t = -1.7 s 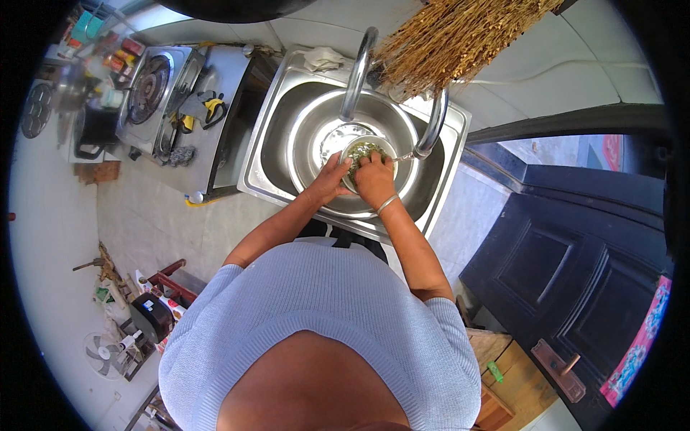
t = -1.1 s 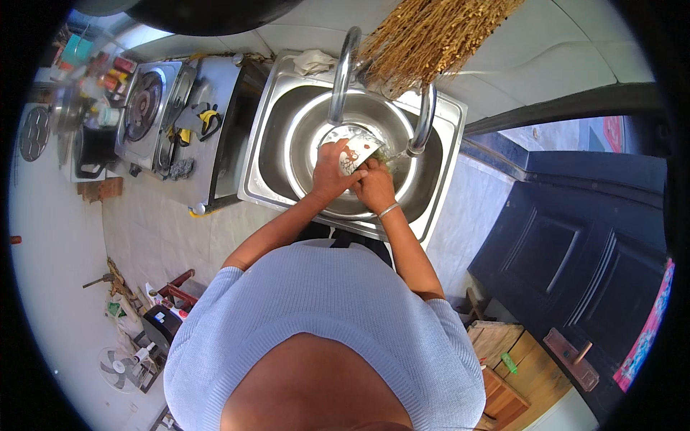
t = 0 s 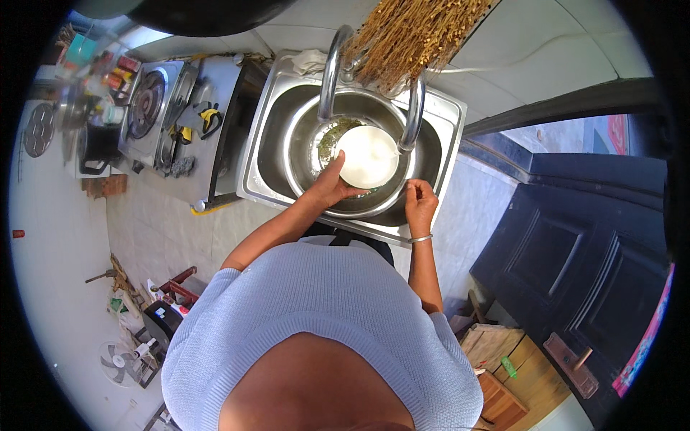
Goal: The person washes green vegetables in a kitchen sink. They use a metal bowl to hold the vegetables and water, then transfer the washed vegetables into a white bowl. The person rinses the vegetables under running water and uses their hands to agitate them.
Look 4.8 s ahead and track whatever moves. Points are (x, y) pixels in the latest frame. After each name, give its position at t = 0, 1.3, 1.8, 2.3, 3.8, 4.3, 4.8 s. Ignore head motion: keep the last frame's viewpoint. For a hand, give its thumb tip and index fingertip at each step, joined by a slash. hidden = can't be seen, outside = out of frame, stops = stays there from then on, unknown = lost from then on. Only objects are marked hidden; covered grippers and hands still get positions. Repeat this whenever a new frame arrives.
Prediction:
white ceramic bowl: (367, 157) (361, 168) (357, 157) (317, 160) (264, 177) (262, 187) (258, 190)
green beans: (334, 140) (334, 140) (334, 140) (334, 140) (323, 156) (317, 157) (306, 151)
left hand: (342, 151)/(357, 153) (344, 165)/(354, 168) (362, 180)/(345, 140) (305, 165)/(288, 148) (242, 186)/(258, 180) (240, 196)/(255, 190) (236, 198)/(251, 191)
right hand: (411, 185)/(410, 184) (378, 170)/(373, 169) (370, 180)/(364, 177) (371, 167)/(379, 157) (350, 184)/(347, 183) (372, 135)/(377, 131) (329, 181)/(332, 175)

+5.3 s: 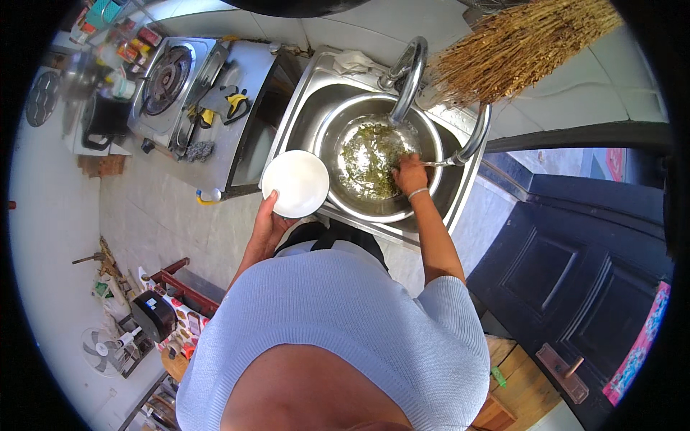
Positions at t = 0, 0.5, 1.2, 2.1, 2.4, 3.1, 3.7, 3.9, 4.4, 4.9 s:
white ceramic bowl: (295, 183) (299, 186) (307, 186) (348, 181) (359, 176) (354, 166) (306, 150) (297, 162) (309, 174) (340, 179)
green beans: (370, 161) (377, 163) (384, 166) (407, 184) (372, 187) (359, 170) (322, 146) (311, 156) (315, 173) (349, 179)
left hand: (274, 190)/(286, 183) (277, 193)/(288, 185) (287, 195)/(295, 184) (332, 184)/(328, 175) (337, 179)/(340, 170) (328, 166)/(334, 161) (278, 156)/(295, 150) (270, 167)/(287, 159) (283, 176)/(297, 170) (320, 176)/(323, 171)
right hand: (393, 173)/(400, 166) (366, 199)/(369, 190) (399, 167)/(388, 159) (422, 159)/(389, 147) (352, 188)/(351, 173) (397, 164)/(400, 161) (375, 139)/(390, 131) (349, 158)/(359, 147) (353, 188)/(356, 191) (363, 171)/(361, 166)

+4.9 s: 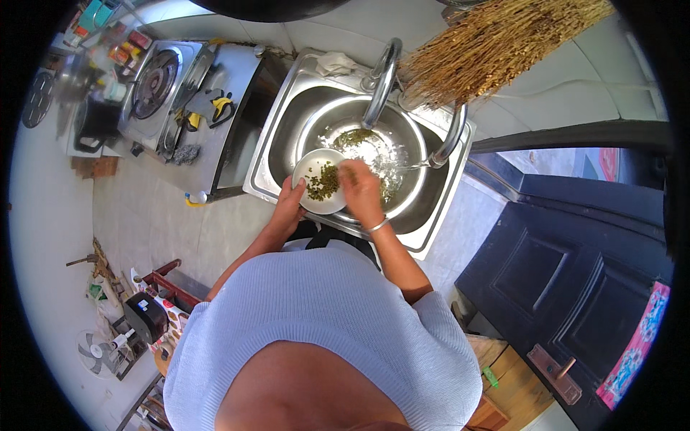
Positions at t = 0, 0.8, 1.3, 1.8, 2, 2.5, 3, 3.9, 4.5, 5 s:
white ceramic bowl: (321, 181) (302, 184) (285, 191) (276, 193) (271, 194) (275, 189) (290, 190) (308, 190) (299, 188) (307, 192)
green beans: (323, 182) (306, 184) (291, 191) (280, 192) (276, 194) (278, 189) (291, 191) (309, 191) (300, 190) (306, 193)
left hand: (301, 179)/(305, 173) (273, 187)/(288, 180) (258, 200)/(273, 191) (249, 200)/(266, 191) (247, 200)/(262, 192) (249, 195)/(264, 188) (265, 195)/(275, 187) (283, 191)/(292, 185) (274, 191)/(284, 183) (282, 193)/(291, 186)
right hand: (342, 173)/(341, 169) (431, 104)/(429, 108) (444, 103)/(447, 105) (398, 140)/(402, 138) (364, 139)/(375, 131) (350, 196)/(353, 191) (353, 178)/(352, 174) (381, 155)/(392, 147) (340, 201)/(341, 197) (366, 174)/(364, 172)

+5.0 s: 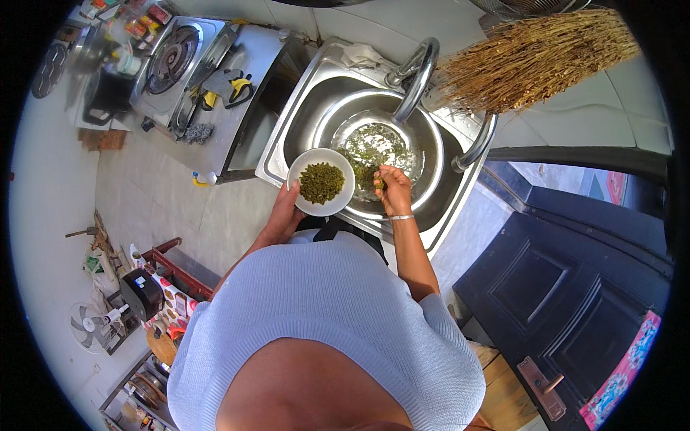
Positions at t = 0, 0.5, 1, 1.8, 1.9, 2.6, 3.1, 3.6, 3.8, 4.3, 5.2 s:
white ceramic bowl: (321, 182) (326, 184) (300, 188) (314, 179) (322, 179) (312, 180) (307, 181) (316, 186) (323, 186) (313, 186) (308, 185)
green beans: (320, 183) (317, 186) (302, 188) (313, 181) (320, 180) (313, 181) (307, 183) (315, 187) (322, 186) (315, 186) (310, 185)
left hand: (296, 181)/(305, 175) (301, 182)/(311, 175) (272, 189)/(286, 183) (287, 181)/(296, 174) (296, 179)/(303, 172) (286, 179)/(296, 173) (279, 183)/(290, 177) (289, 186)/(298, 179) (299, 183)/(308, 177) (285, 185)/(296, 179) (281, 186)/(294, 179)
right hand: (382, 170)/(379, 167) (336, 189)/(330, 178) (366, 141)/(377, 133) (372, 174)/(372, 171) (374, 171)/(374, 166) (387, 162)/(400, 154) (350, 186)/(350, 182) (378, 167)/(377, 164) (347, 181)/(346, 172) (374, 128)/(379, 124) (354, 185)/(353, 183)

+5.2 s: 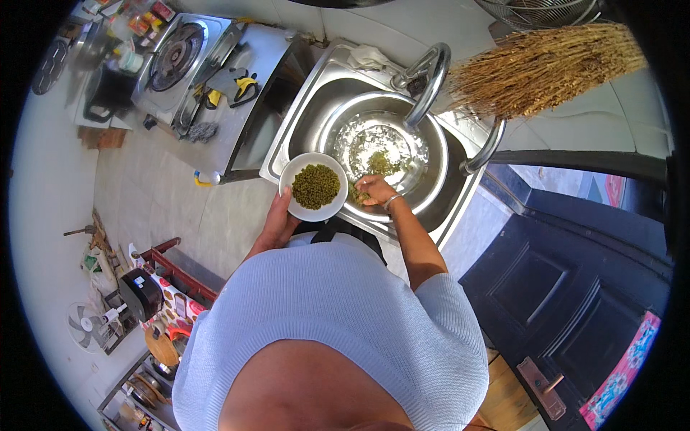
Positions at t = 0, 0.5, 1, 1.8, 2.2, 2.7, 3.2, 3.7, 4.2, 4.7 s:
white ceramic bowl: (314, 186) (329, 190) (326, 190) (320, 192) (325, 192) (327, 193) (316, 197) (320, 195) (325, 194) (337, 191)
green beans: (316, 186) (327, 191) (328, 189) (321, 192) (326, 193) (320, 194) (318, 195) (322, 194) (326, 193) (335, 185)
left hand: (287, 187)/(300, 180) (304, 186)/(315, 180) (298, 189)/(309, 180) (293, 191)/(306, 184) (299, 190)/(309, 183) (302, 190)/(314, 182) (289, 197)/(302, 190) unknown
right hand: (358, 187)/(356, 185) (348, 187)/(348, 176) (392, 156)/(404, 150) (359, 188)/(357, 188) (386, 168)/(383, 167) (336, 195)/(331, 183) (377, 150)/(389, 145) (348, 181)/(347, 174) (378, 176)/(377, 173) (338, 204)/(332, 189)

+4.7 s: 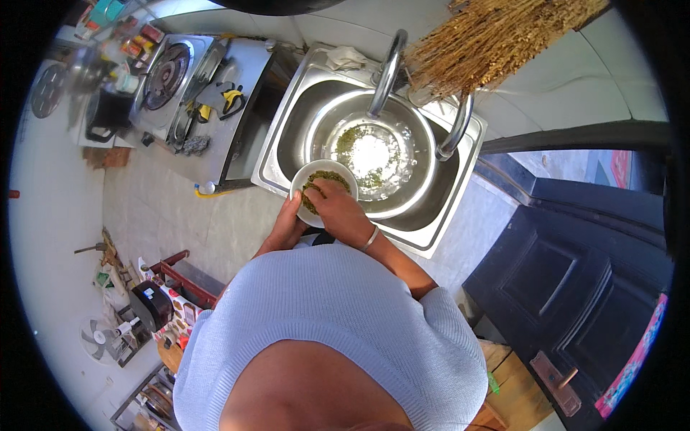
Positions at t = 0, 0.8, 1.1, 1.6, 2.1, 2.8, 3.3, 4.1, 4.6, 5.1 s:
white ceramic bowl: (325, 192) (297, 196) (299, 191) (317, 185) (328, 174) (339, 158) (341, 160) (319, 168) (262, 146) (219, 144)
green beans: (322, 186) (298, 194) (301, 190) (319, 187) (325, 177) (347, 157) (353, 161) (295, 151) (268, 147) (224, 146)
left hand: (297, 191)/(311, 183) (267, 196)/(285, 191) (270, 192)/(289, 186) (291, 185)/(303, 179) (304, 173)/(309, 168) (341, 167)/(310, 141) (342, 170)/(315, 144) (302, 174)/(322, 170) (241, 158)/(262, 147) (206, 155)/(214, 152)
right hand: (322, 203)/(315, 190) (340, 164)/(340, 159) (345, 189)/(346, 187) (370, 167)/(369, 165) (353, 176)/(349, 169) (374, 146)/(360, 138) (372, 148)/(358, 139) (303, 178)/(311, 155) (366, 136)/(348, 135) (401, 177)/(397, 177)

